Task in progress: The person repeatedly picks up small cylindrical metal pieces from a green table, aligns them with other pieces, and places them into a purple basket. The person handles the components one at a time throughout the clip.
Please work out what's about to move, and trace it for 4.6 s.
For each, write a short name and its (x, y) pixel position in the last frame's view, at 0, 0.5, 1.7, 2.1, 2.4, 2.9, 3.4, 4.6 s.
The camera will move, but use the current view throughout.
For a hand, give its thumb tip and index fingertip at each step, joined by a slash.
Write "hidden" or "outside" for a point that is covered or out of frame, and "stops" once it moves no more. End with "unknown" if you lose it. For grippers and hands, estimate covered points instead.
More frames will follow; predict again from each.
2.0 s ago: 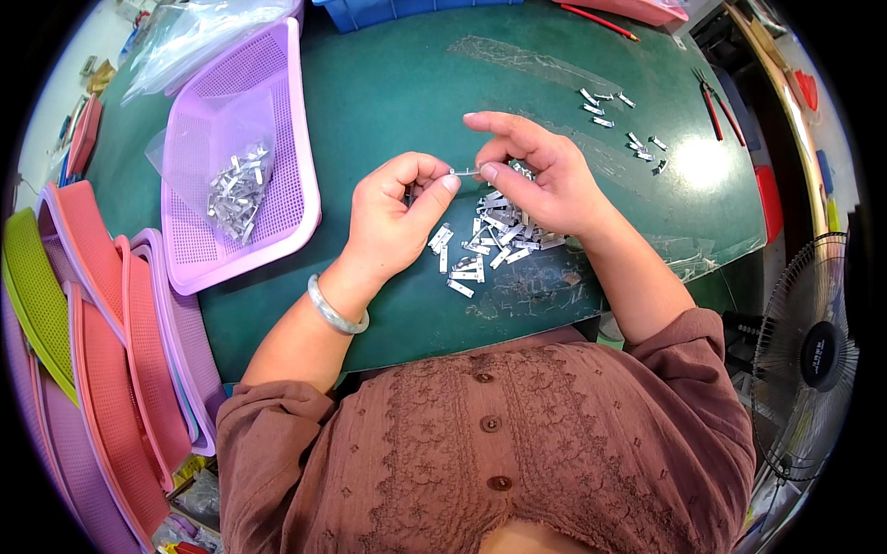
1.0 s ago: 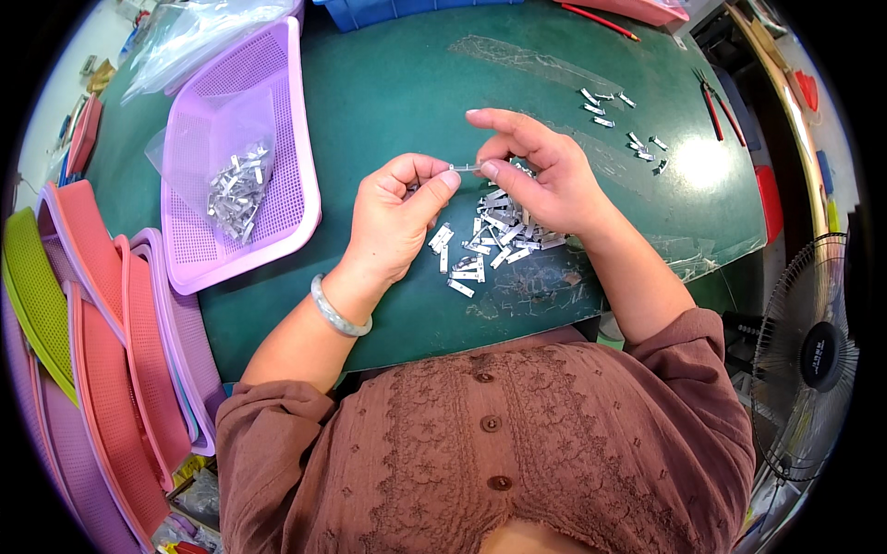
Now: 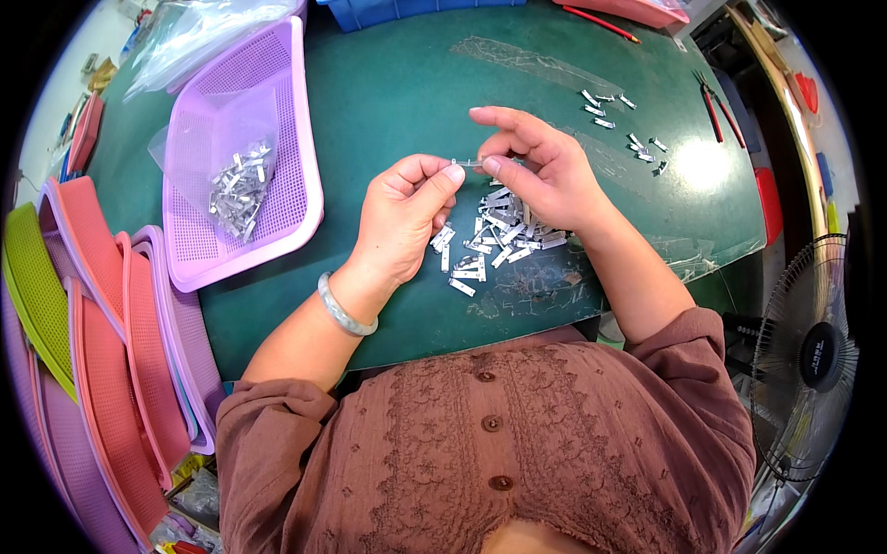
small silver metal clip: (467, 163) (466, 165) (462, 168) (457, 167) (455, 171) (451, 173) (453, 168) (461, 177)
left hand: (456, 170)/(459, 177) (457, 168)/(456, 174) (455, 168)/(467, 159) (448, 167)/(466, 161) (446, 171)/(464, 163) (442, 174)/(460, 163) (430, 165)/(448, 161) (440, 178)/(462, 183)
right hand: (491, 164)/(476, 117) (488, 165)/(473, 120) (478, 183)/(468, 123) (475, 186)/(465, 129) (474, 192)/(466, 132) (472, 192)/(465, 130) (479, 184)/(467, 123) (483, 168)/(474, 108)

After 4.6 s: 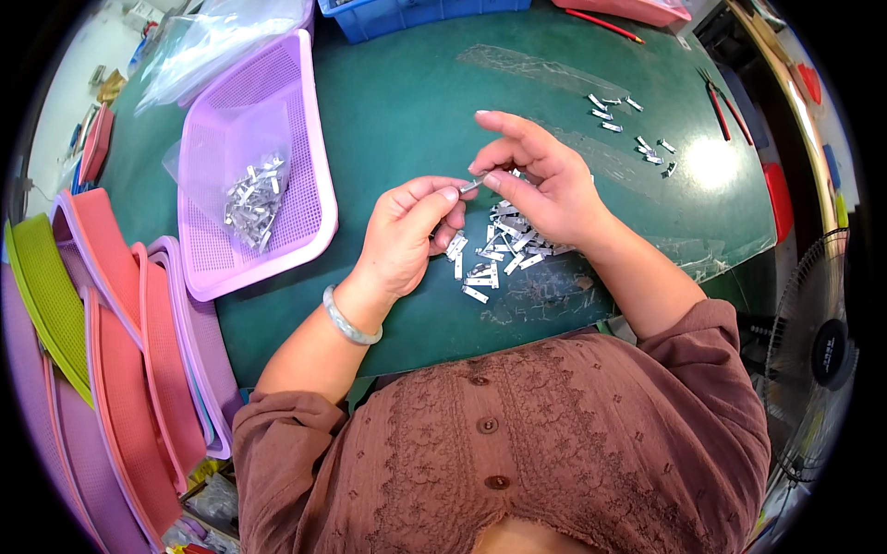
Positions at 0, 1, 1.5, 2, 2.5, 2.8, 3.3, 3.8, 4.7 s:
small silver metal clip: (471, 186) (472, 185) (476, 174) (519, 118) (520, 115) (537, 104) hidden hidden hidden

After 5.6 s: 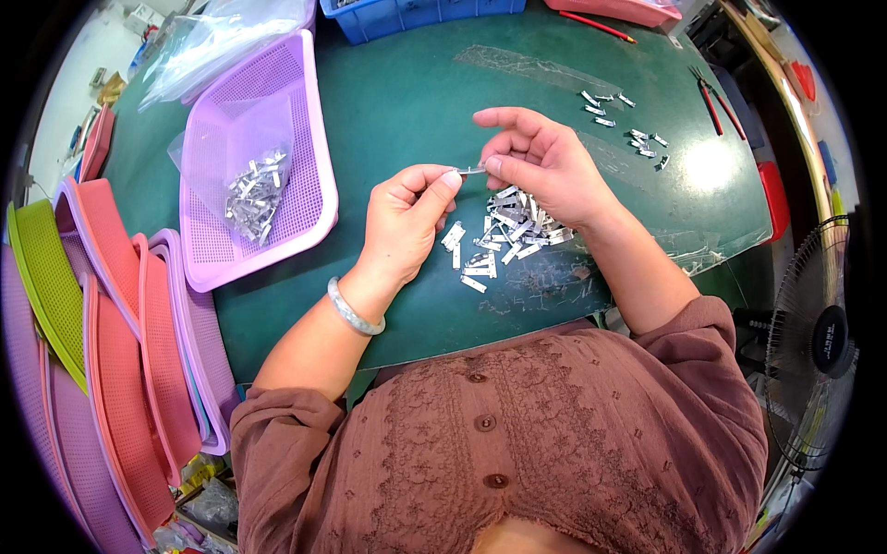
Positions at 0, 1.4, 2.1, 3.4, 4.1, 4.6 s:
bunch of silver metal clips: hidden (417, 193) (414, 199) (415, 199) (430, 210) (426, 206)
right hand: (492, 162)/(478, 123) (493, 169)/(479, 120) (490, 169)/(476, 122) (498, 162)/(482, 107) (510, 169)/(483, 137) (500, 192)/(468, 142)

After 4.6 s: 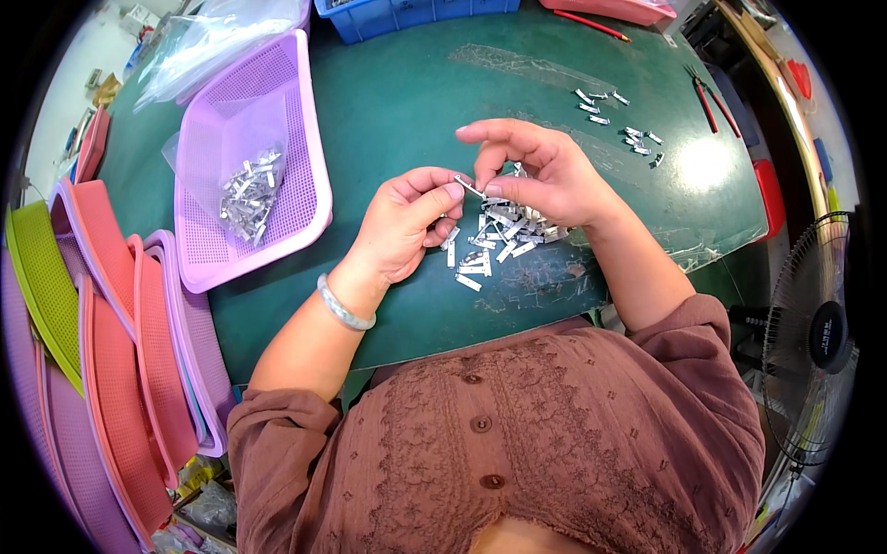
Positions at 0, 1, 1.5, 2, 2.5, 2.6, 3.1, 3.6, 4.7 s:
small silver metal clip: (470, 187) (461, 173) (461, 172) (462, 171) (464, 169) stops
left hand: (456, 185)/(465, 184) (450, 177)/(449, 175) stops

